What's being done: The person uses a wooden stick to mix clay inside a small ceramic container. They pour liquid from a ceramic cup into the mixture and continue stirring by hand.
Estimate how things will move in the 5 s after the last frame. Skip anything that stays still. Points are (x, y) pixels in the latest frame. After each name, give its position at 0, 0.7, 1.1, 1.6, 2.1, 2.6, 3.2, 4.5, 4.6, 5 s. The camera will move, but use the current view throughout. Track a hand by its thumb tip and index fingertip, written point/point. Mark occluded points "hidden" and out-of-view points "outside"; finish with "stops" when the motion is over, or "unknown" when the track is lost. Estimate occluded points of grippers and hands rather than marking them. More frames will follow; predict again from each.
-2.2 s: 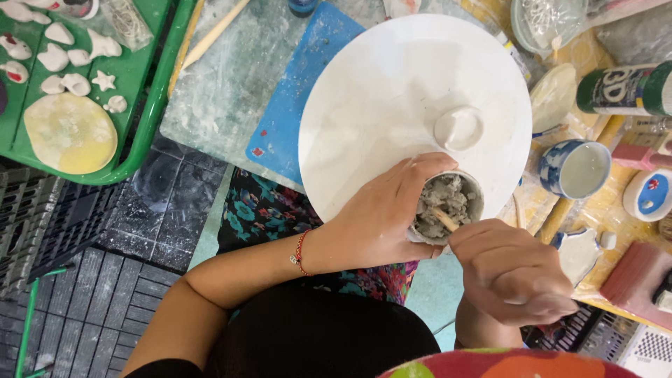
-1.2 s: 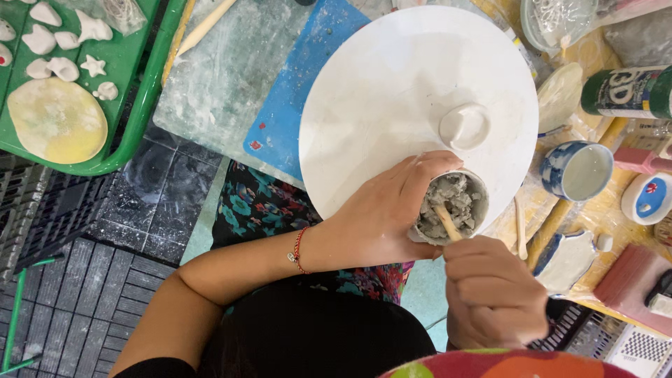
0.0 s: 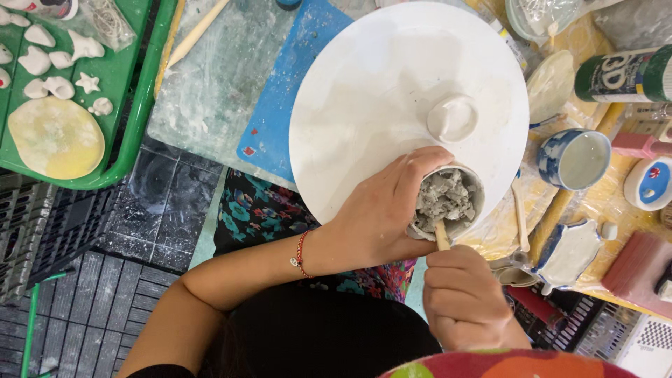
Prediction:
wooden mixing stick: (443, 239) (512, 250) (457, 234) (491, 241) (443, 218) (473, 243) (435, 243) (509, 245) (485, 230) (483, 238)
left hand: (447, 245)/(443, 156) (442, 250)/(444, 157) (444, 249)/(447, 156) (439, 250)/(444, 160) (437, 250)/(445, 159) (434, 253)/(446, 163) (444, 252)/(447, 157) stops
right hand: (428, 263)/(449, 312) outside/(618, 329) (621, 327)/(536, 305) outside/(615, 312) (586, 275)/(523, 273) outside/(597, 299) (434, 275)/(458, 319) (531, 347)/(526, 327) (501, 317)/(507, 306) (461, 299)/(517, 336)

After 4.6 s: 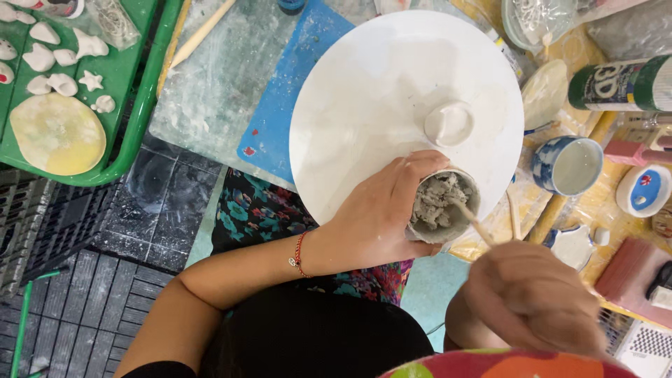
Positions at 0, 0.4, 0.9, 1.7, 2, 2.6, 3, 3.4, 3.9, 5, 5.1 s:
wooden mixing stick: (481, 230) (479, 237) (473, 203) (469, 228) (459, 203) (471, 223) (459, 197) (483, 229) (461, 204) (473, 206) (481, 216)
right hand: (497, 313)/(502, 304) (458, 296)/(511, 333) (637, 279)/(552, 266) (524, 351)/(505, 325) (581, 285)/(511, 267) (533, 326)/(501, 314) (579, 271)/(512, 267) (522, 342)/(515, 324) (515, 302)/(511, 290) (570, 333)/(507, 291) (513, 305)/(510, 308)

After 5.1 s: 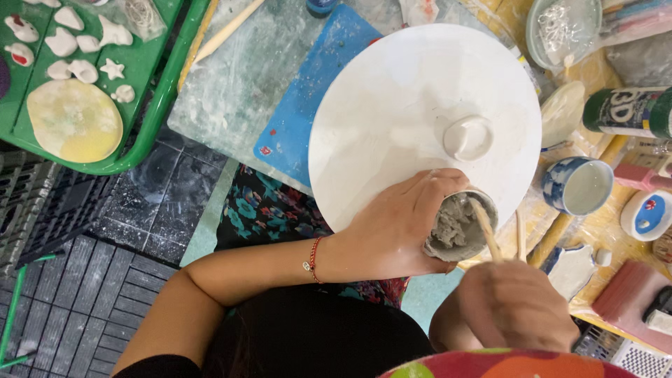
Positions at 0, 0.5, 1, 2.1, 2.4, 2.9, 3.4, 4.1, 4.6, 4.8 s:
wooden mixing stick: (489, 236) (488, 231) (474, 215) (451, 245) (458, 250) (446, 239) (452, 259) (440, 242) (454, 258) (494, 283)
right hand: (520, 326)/(513, 328) (631, 368)/(552, 322) (607, 299)/(528, 287) (604, 334)/(527, 308) (575, 364)/(519, 339) (606, 314)/(524, 298) (596, 362)/(525, 331) (566, 326)/(504, 313) (571, 362)/(500, 328) outside/(551, 354)

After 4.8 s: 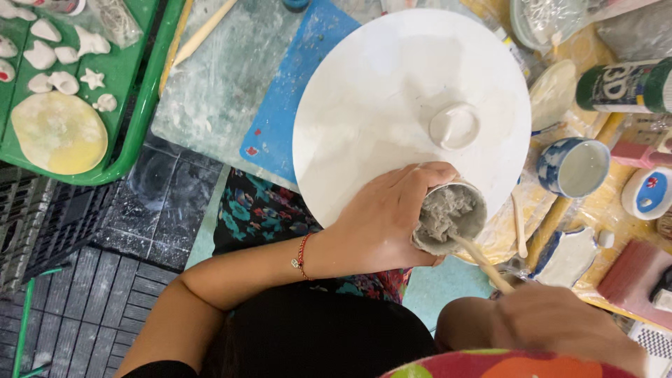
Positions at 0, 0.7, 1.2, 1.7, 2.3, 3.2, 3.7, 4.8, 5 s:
wooden mixing stick: (489, 270) (492, 275) (452, 239) (480, 250) (464, 237) (503, 251) (456, 203) (449, 216) (452, 227)
right hand: outside/(550, 340) (567, 359)/(572, 353) (605, 312)/(525, 299) (611, 374)/(574, 351) (594, 335)/(530, 311) outside/(549, 339) (572, 277)/(513, 267) (534, 316)/(495, 288) (550, 353)/(494, 307)

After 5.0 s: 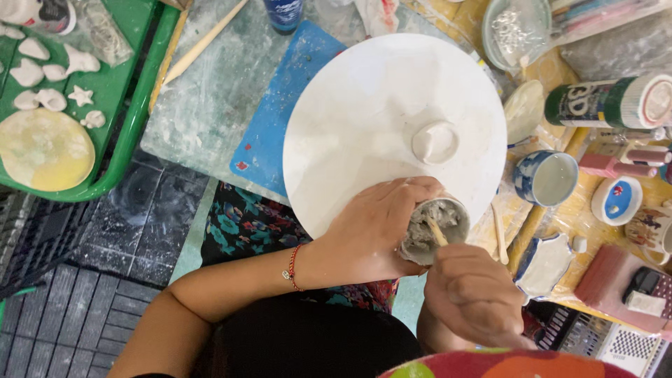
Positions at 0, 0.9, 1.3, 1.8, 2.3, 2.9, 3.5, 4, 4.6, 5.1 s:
small ceramic container of grey clay: (436, 230) (436, 227) (431, 230) (421, 225) (421, 231) (419, 229) (422, 232) (421, 234) (418, 231) (426, 232)
wooden mixing stick: (439, 235) (432, 244) (451, 236) (430, 225) (431, 227) (421, 228) (439, 233) (438, 224) (422, 232) (475, 265)
left hand: (427, 265)/(434, 192) (430, 263)/(436, 192) (411, 271)/(446, 193) (415, 264)/(436, 189) (409, 268)/(440, 196) (408, 266)/(435, 196) (410, 268)/(436, 196) (407, 266)/(435, 197) (407, 265)/(433, 195) (418, 265)/(435, 196)
right hand: (532, 347)/(480, 309) (466, 339)/(498, 324) (598, 333)/(532, 315) (521, 291)/(501, 286) (541, 305)/(497, 298) (459, 324)/(471, 306) (486, 323)/(501, 322) (537, 311)/(503, 296) (413, 314)/(461, 308) (549, 358)/(517, 330)

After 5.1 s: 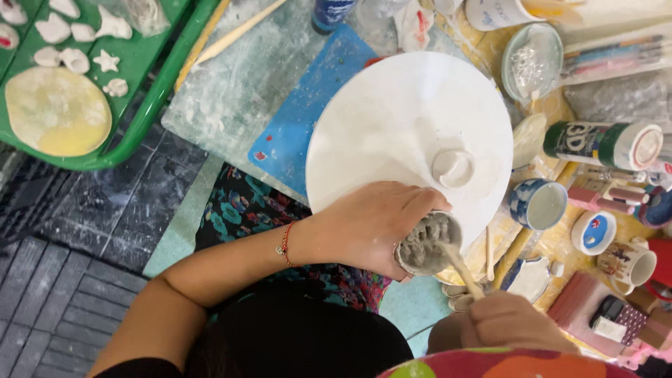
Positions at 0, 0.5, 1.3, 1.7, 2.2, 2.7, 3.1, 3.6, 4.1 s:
wooden mixing stick: (467, 278) (439, 241) (468, 273) (454, 240) (467, 281) (444, 241) (446, 259) (435, 254) (450, 257)
right hand: (533, 367)/(499, 342) (545, 328)/(488, 310) (527, 360)/(519, 341) (581, 309)/(512, 305) (558, 371)/(530, 353) (578, 306)/(507, 299) (563, 356)/(505, 335) (563, 341)/(496, 326) (536, 341)/(520, 329)

